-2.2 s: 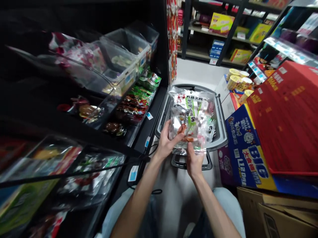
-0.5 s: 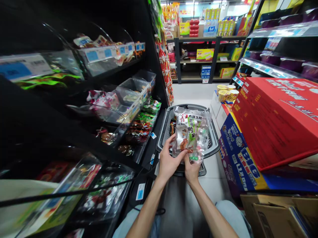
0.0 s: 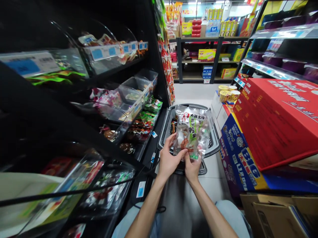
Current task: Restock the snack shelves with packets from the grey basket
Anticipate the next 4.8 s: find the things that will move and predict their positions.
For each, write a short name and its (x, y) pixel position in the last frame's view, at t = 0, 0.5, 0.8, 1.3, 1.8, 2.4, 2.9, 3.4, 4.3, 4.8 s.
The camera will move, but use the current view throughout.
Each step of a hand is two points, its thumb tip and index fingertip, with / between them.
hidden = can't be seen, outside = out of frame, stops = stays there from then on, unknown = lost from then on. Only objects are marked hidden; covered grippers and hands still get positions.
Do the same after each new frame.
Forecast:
clear snack packet with green label: (191, 134) (192, 133) (182, 136) (173, 136) (180, 137) (181, 136) (180, 138) stops
left hand: (185, 149)/(177, 133) (183, 151)/(176, 135) (195, 164)/(184, 138) (175, 150)/(175, 144) (175, 142)/(179, 139) (175, 142)/(179, 143) (175, 142)/(179, 143) (177, 146)/(178, 142) stops
right hand: (187, 151)/(193, 145) (187, 152)/(194, 148) (185, 159)/(188, 151) (193, 151)/(203, 146) unknown

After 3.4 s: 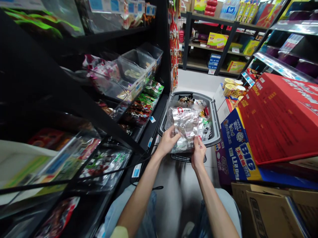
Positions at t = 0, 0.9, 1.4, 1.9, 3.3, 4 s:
clear snack packet with green label: (184, 127) (185, 127) (185, 127) (187, 124) (167, 127) (161, 128)
left hand: (181, 133)/(182, 129) (182, 131)/(182, 129) (181, 132)/(181, 130) (182, 132)/(179, 121) (182, 129)/(172, 115) (170, 128)/(170, 125)

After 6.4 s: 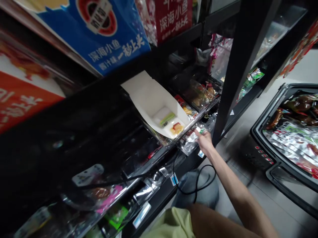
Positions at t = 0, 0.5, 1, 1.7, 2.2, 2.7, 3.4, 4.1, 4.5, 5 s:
clear snack packet with green label: (294, 141) (294, 141) (294, 141) (299, 145) outside outside outside outside outside outside
right hand: (194, 128)/(194, 124) (206, 159)/(203, 148) (293, 150)/(285, 136) (313, 152)/outside unknown

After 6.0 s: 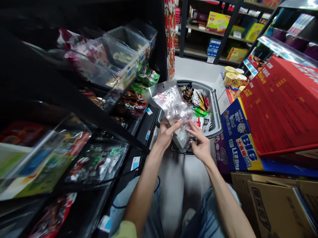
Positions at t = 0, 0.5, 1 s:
clear snack packet with green label: (173, 111) (185, 115) (183, 116)
left hand: (183, 122)/(182, 115) (179, 118)/(178, 121) (176, 119)/(176, 121)
right hand: (188, 138)/(190, 131) (193, 131)/(193, 130) (191, 136)/(191, 139)

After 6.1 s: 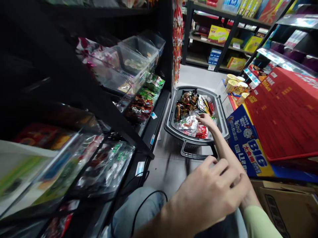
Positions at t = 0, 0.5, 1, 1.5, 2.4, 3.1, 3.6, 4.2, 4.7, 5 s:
clear snack packet with green label: (189, 125) (186, 123) (188, 122) (191, 122) (198, 121) (195, 122) (194, 122) (191, 128) (183, 127) (184, 127)
left hand: (238, 188)/(242, 180) (234, 187)/(238, 181) (190, 137)/(190, 136) (187, 122)/(181, 116) (189, 119)/(188, 113) (187, 120)/(187, 115) (186, 121)/(176, 110) (171, 117)/(179, 112) (158, 115)/(171, 109) (160, 114)/(165, 104)
right hand: (193, 119)/(196, 118) (186, 120)/(192, 120) unknown

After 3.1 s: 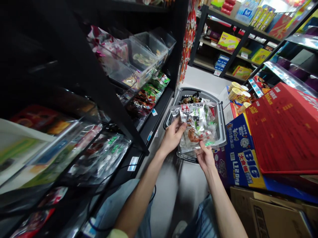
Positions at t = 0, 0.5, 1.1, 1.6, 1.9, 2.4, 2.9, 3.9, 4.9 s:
clear snack packet with green label: (195, 126) (194, 126) (190, 131) (183, 129) (184, 129) (182, 129) (180, 129) (183, 136) (189, 145)
left hand: (188, 123)/(188, 117) (186, 123)/(177, 111) (172, 117)/(180, 113) (159, 113)/(173, 109) (162, 113)/(168, 104) (160, 113)/(167, 104) (159, 112)/(167, 104) (174, 118)/(180, 108) (174, 118)/(184, 109)
right hand: (198, 141)/(201, 136) (199, 141)/(201, 138) (193, 153)/(189, 146) (183, 153)/(175, 148) (183, 153)/(175, 148) (184, 153)/(176, 147) (184, 153)/(177, 145) (185, 155)/(180, 148) (191, 163)/(188, 153)

